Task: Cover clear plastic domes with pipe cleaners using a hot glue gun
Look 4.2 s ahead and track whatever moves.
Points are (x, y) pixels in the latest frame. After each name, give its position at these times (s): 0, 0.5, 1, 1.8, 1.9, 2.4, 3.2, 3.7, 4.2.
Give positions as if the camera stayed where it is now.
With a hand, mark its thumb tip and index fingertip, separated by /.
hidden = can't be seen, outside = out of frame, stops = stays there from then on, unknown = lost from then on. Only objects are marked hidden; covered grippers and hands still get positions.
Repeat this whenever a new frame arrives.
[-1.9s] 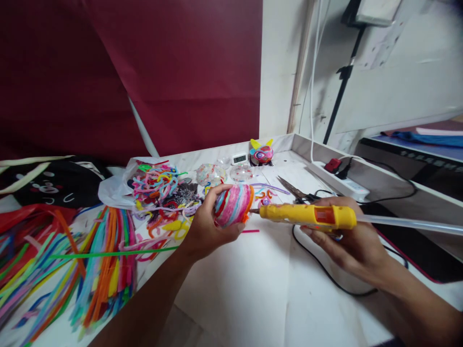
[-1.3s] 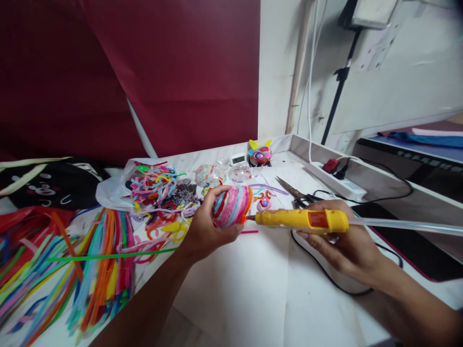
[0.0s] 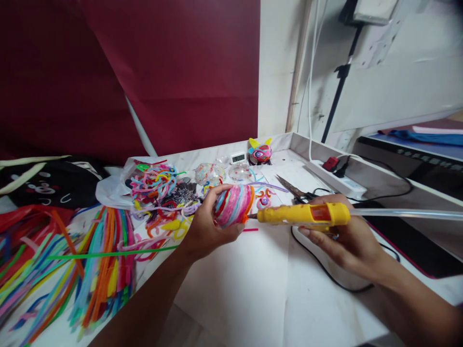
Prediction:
dome wrapped in colorful pipe cleaners: (234, 205) (236, 206) (236, 207) (231, 205) (226, 202) (220, 197) (230, 208) (232, 207) (236, 208)
yellow hot glue gun: (307, 215) (305, 213) (306, 214) (309, 202) (307, 202) (270, 256) (269, 273) stops
left hand: (243, 225)/(231, 188) (246, 227)/(233, 190) (245, 226)/(233, 190) (239, 221)/(229, 188) (234, 217)/(225, 185) (226, 215)/(216, 177) (235, 224)/(227, 182) (240, 225)/(228, 184) (245, 230)/(230, 187)
right hand: (306, 229)/(305, 218) (304, 232)/(301, 215) (306, 231)/(303, 216) (305, 223)/(310, 208) (304, 225)/(308, 212) (277, 274)/(278, 254) (240, 226)/(251, 235) (245, 224)/(251, 230) (251, 227)/(251, 233)

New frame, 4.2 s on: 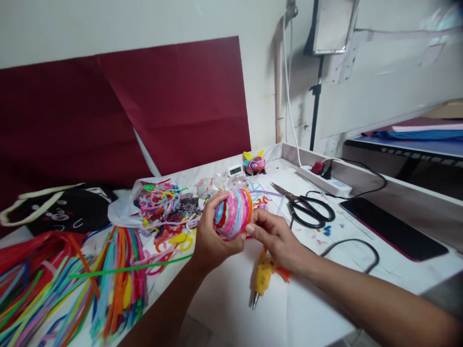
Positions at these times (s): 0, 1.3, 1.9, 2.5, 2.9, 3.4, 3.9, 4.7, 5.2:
dome wrapped in colorful pipe cleaners: (233, 213) (237, 216) (236, 217) (241, 221) (242, 224) (242, 225) (238, 224) (235, 223) (229, 219)
yellow hot glue gun: (265, 268) (265, 268) (265, 268) (265, 268) (265, 268) (265, 268) (265, 268) (272, 262) (291, 247)
left hand: (243, 232)/(227, 196) (247, 244)/(233, 201) (244, 237)/(232, 199) (245, 246)/(242, 209) (247, 249)/(244, 214) (247, 249)/(247, 214) (247, 246)/(243, 205) (245, 249)/(231, 197) (237, 238)/(230, 195)
right hand: (245, 226)/(247, 234) (249, 235)/(255, 245) (252, 231)/(248, 240) (261, 212)/(257, 225) (260, 217)/(260, 229) (260, 217)/(263, 227) (265, 201)/(253, 221) (297, 272)/(294, 269) (319, 251)/(312, 250)

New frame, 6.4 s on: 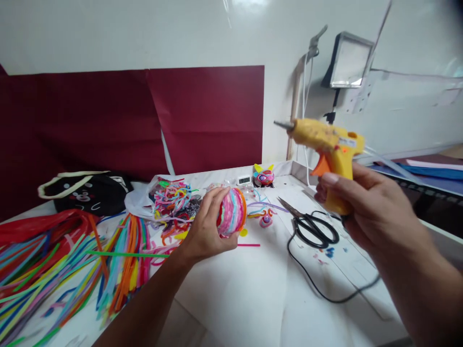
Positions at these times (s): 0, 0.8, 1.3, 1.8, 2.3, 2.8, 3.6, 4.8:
dome wrapped in colorful pipe cleaners: (231, 212) (238, 213) stops
yellow hot glue gun: (329, 146) (302, 221) (301, 224) (301, 225) (301, 226) (304, 233) (308, 235) (311, 240)
left hand: (233, 230)/(231, 189) (237, 230)/(241, 196) (239, 229)/(245, 198) (240, 229)/(245, 197) (241, 229)/(245, 198) (241, 228)/(242, 196) (242, 230)/(240, 195) (243, 230)/(239, 193)
right hand: (321, 176)/(321, 176) (294, 245)/(289, 232) (296, 249)/(287, 234) unknown

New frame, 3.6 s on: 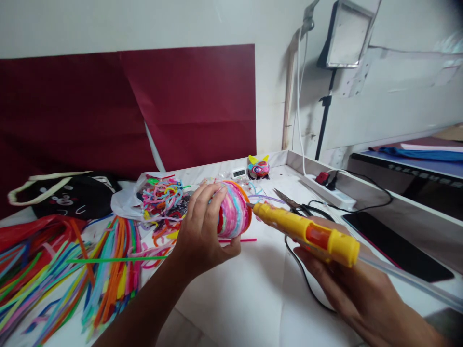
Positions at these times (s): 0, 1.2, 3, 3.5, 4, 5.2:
dome wrapped in colorful pipe cleaners: (233, 209) (232, 209) (235, 212) (236, 212) (233, 211) (222, 214)
yellow hot glue gun: (307, 232) (311, 239) (312, 225) (310, 223) (318, 244) (282, 271)
left hand: (235, 228)/(229, 191) (236, 228)/(228, 189) (237, 233)/(229, 192) (237, 233)/(230, 192) (237, 230)/(225, 190) (227, 236)/(221, 187)
right hand: (308, 258)/(295, 234) (312, 265)/(298, 244) (305, 255)/(294, 224) (302, 252)/(291, 228) (315, 270)/(301, 244) (283, 292)/(290, 297)

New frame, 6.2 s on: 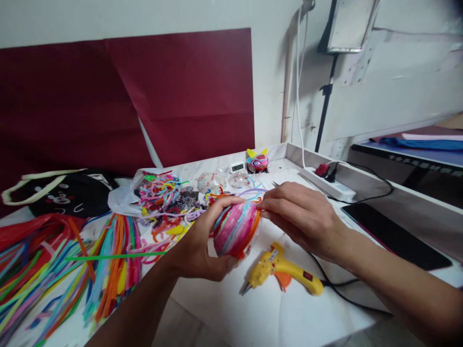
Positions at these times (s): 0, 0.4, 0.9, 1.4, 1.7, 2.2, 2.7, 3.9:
dome wrapped in colorful pipe cleaners: (237, 229) (238, 233) (242, 236) (238, 234) (238, 242) (231, 235) (225, 232) (239, 222)
left hand: (240, 259)/(245, 202) (235, 259)/(250, 208) (240, 262)/(257, 211) (241, 255)/(254, 216) (240, 251)/(256, 225) (223, 234)/(240, 212) (216, 231)/(234, 210) (232, 220)/(252, 202)
right hand: (268, 216)/(259, 212) (262, 216)/(261, 212) (263, 225)/(253, 208) (253, 219)/(248, 223) (252, 219)/(247, 230) (246, 213)/(237, 221) (242, 213)/(234, 216) (253, 205)/(237, 203)

